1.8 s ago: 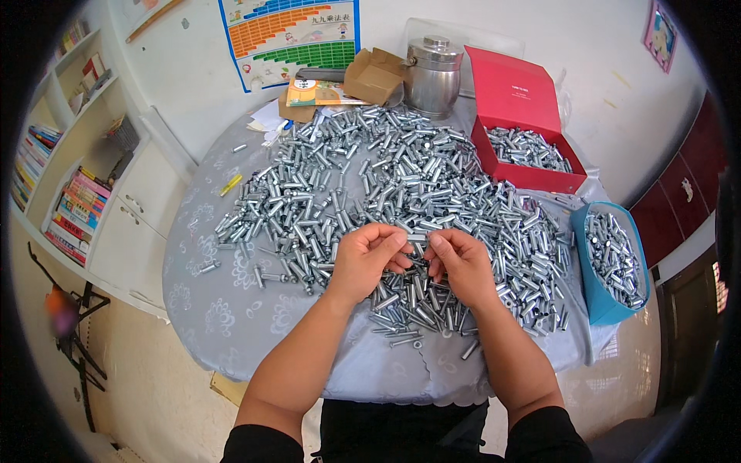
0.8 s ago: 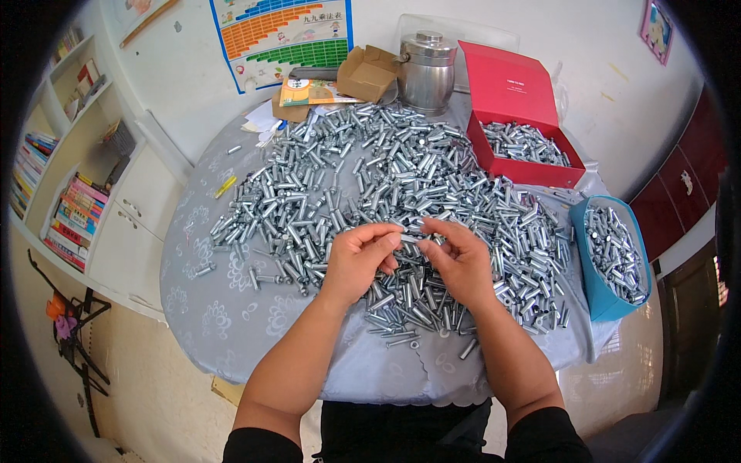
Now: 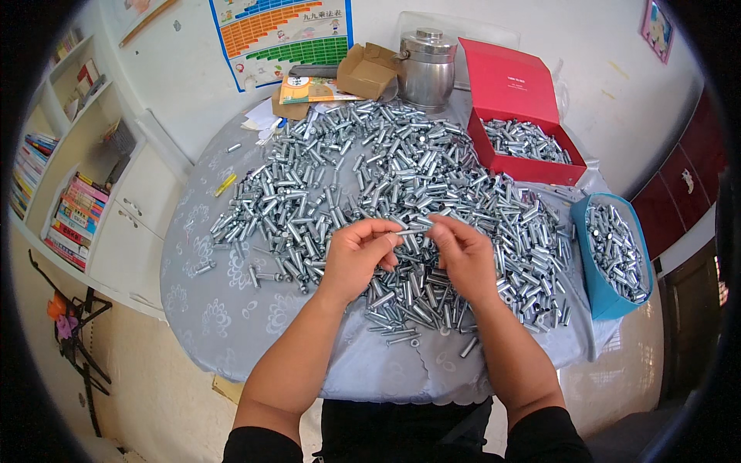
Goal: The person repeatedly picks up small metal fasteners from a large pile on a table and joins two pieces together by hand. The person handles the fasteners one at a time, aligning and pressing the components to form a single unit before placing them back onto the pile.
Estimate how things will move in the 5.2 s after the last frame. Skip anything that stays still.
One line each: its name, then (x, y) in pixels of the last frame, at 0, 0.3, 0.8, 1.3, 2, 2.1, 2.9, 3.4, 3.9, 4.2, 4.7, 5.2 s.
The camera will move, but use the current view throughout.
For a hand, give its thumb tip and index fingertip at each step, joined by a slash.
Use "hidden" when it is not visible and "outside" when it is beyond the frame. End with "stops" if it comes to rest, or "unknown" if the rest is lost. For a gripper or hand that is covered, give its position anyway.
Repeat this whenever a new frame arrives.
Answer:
silver expansion bolt: (410, 231) (386, 228) hidden hidden hidden hidden hidden hidden hidden hidden hidden hidden
left hand: (393, 237)/(399, 229) (381, 227)/(385, 219) (339, 224)/(332, 201) (347, 231)/(340, 207) (400, 245)/(406, 230) (400, 245)/(406, 231) (394, 235)/(401, 234) (396, 236)/(403, 236) (394, 233)/(400, 235) (395, 233)/(400, 235) (394, 233)/(400, 234) (388, 224)/(392, 245)
right hand: (435, 233)/(438, 214) (435, 233)/(432, 230) (462, 218)/(462, 201) (456, 220)/(452, 208) (431, 232)/(428, 253) (431, 232)/(428, 254) (430, 234)/(424, 230) (424, 245)/(422, 230) (427, 239)/(424, 224) (429, 236)/(422, 224) (428, 235)/(423, 228) (426, 249)/(425, 231)

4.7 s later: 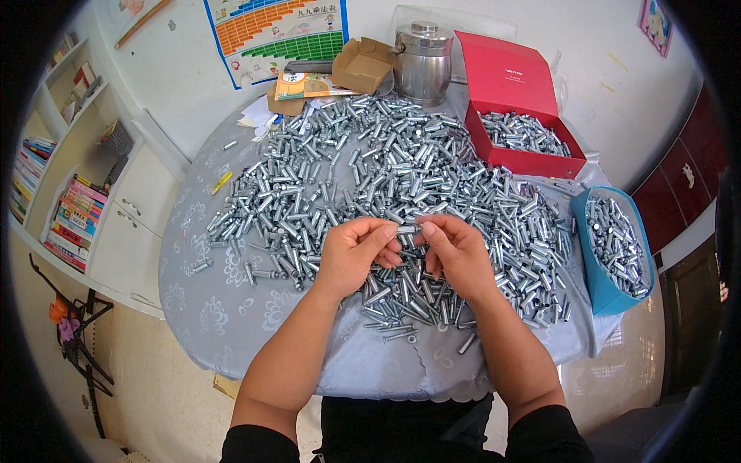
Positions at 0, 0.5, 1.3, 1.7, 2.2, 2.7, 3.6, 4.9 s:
silver expansion bolt: (406, 229) (401, 229) (401, 227) (406, 233) (386, 221) (348, 212) hidden hidden
silver expansion bolt: hidden hidden hidden hidden hidden hidden (341, 214) (408, 232)
left hand: (390, 227)/(396, 229) (383, 219)/(388, 240) (383, 220)/(388, 232) (390, 229)/(395, 227) (374, 220)/(377, 219) (344, 205)/(348, 201) (346, 218)/(341, 201) (394, 234)/(397, 228)
right hand: (424, 229)/(420, 223) (423, 243)/(421, 226) (424, 236)/(428, 215) (419, 244)/(418, 224) (437, 223)/(442, 208) (455, 216)/(453, 204) (447, 218)/(442, 207) (423, 231)/(417, 229)

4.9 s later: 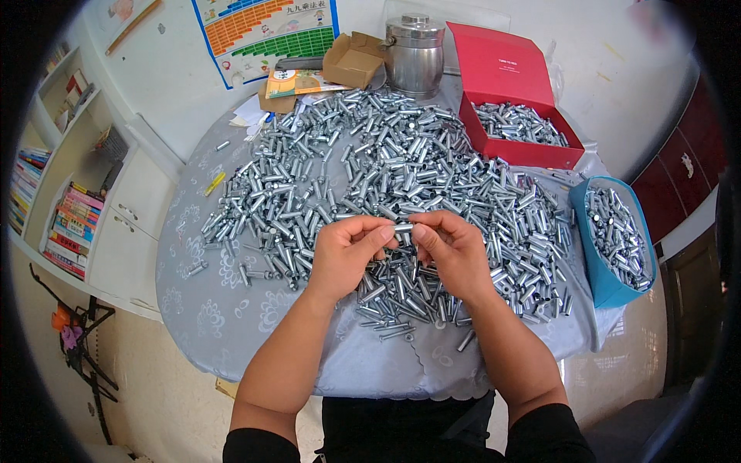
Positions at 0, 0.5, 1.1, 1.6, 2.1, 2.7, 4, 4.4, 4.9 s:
silver expansion bolt: (402, 228) (400, 225) (400, 225) (401, 225) (399, 224) (393, 218) (403, 227) (395, 220) (328, 203)
left hand: (387, 231)/(391, 224) (387, 228)/(390, 222) (385, 226)/(390, 222) (385, 226)/(390, 221) (385, 225)/(390, 221) (377, 220)/(383, 217) (388, 231)/(388, 223) (382, 225)/(380, 220) (325, 198)/(327, 194)
right hand: (417, 226)/(411, 225) (421, 221)/(415, 220) (417, 229)/(413, 222) (419, 226)/(414, 219) (418, 227)/(413, 220) (426, 222)/(430, 199) (415, 234)/(413, 220) (443, 208)/(448, 189) (466, 203)/(464, 190)

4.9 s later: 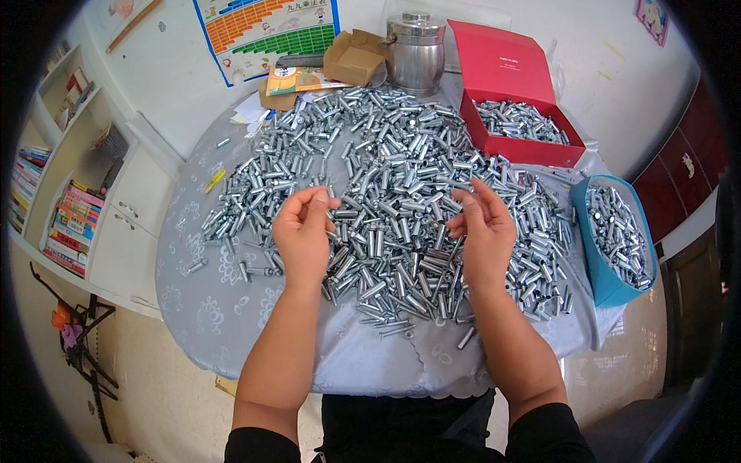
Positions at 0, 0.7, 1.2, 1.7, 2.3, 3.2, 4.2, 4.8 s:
silver expansion bolt: hidden (341, 216) (359, 206) (345, 200) (395, 227) (399, 221) stops
left hand: (325, 195)/(328, 191) (340, 222)/(338, 210) (358, 216)/(355, 202) (353, 206)/(353, 192) (390, 232)/(396, 218) (386, 225)/(392, 214) stops
right hand: (467, 200)/(465, 187) (451, 205)/(445, 197) (447, 207)/(441, 200) (436, 212)/(430, 206) (417, 222)/(412, 240) (420, 222)/(414, 216) stops

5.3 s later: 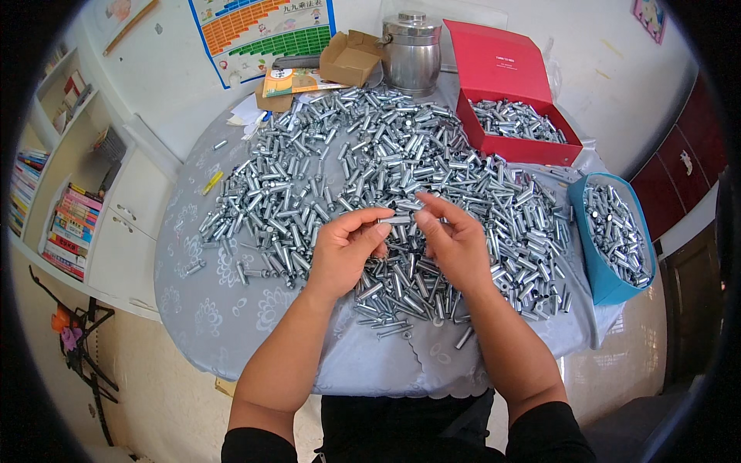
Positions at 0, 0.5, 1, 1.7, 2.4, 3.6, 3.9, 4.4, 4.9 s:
silver expansion bolt: hidden hidden hidden hidden hidden (368, 215) (389, 223) (396, 224) (398, 219)
left hand: (384, 228)/(390, 214) (385, 227)/(390, 215) (386, 230)/(387, 221) (380, 225)/(382, 215) (337, 219)/(345, 202) (364, 216)/(362, 205) (382, 226)/(384, 210) (383, 226)/(388, 214) (381, 226)/(389, 213)
right hand: (419, 221)/(421, 198) (413, 228)/(415, 214) (412, 228)/(411, 216) (413, 226)/(410, 219) (453, 203)/(451, 189) (436, 208)/(425, 209) (413, 225)/(408, 241) (415, 225)/(411, 221) (421, 215)/(416, 217)

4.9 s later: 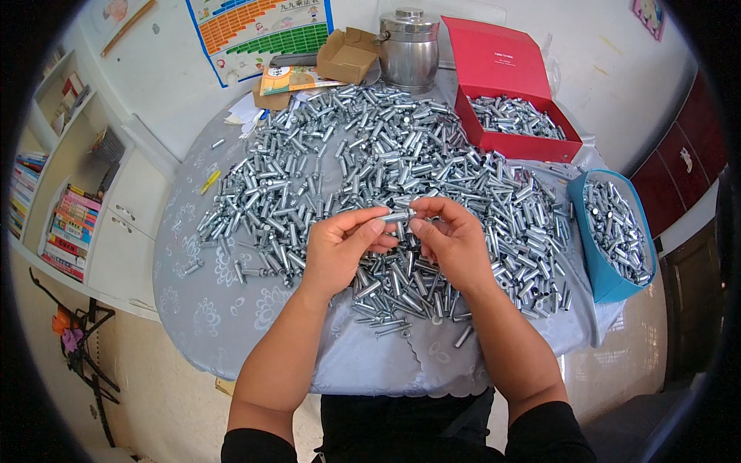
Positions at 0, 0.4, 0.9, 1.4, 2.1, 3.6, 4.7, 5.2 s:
left hand: (378, 224)/(386, 211) (378, 224)/(387, 212) (378, 223)/(387, 212) (378, 223)/(385, 213) (379, 222)/(386, 213) (372, 219)/(383, 210) (360, 222)/(353, 216) (374, 252)/(359, 240)
right hand: (419, 212)/(413, 215) (414, 218)/(411, 214) (417, 213)/(410, 215) (413, 220)/(410, 209) (415, 217)/(410, 216) (413, 223)/(411, 216) (457, 195)/(461, 176) (448, 199)/(444, 190)

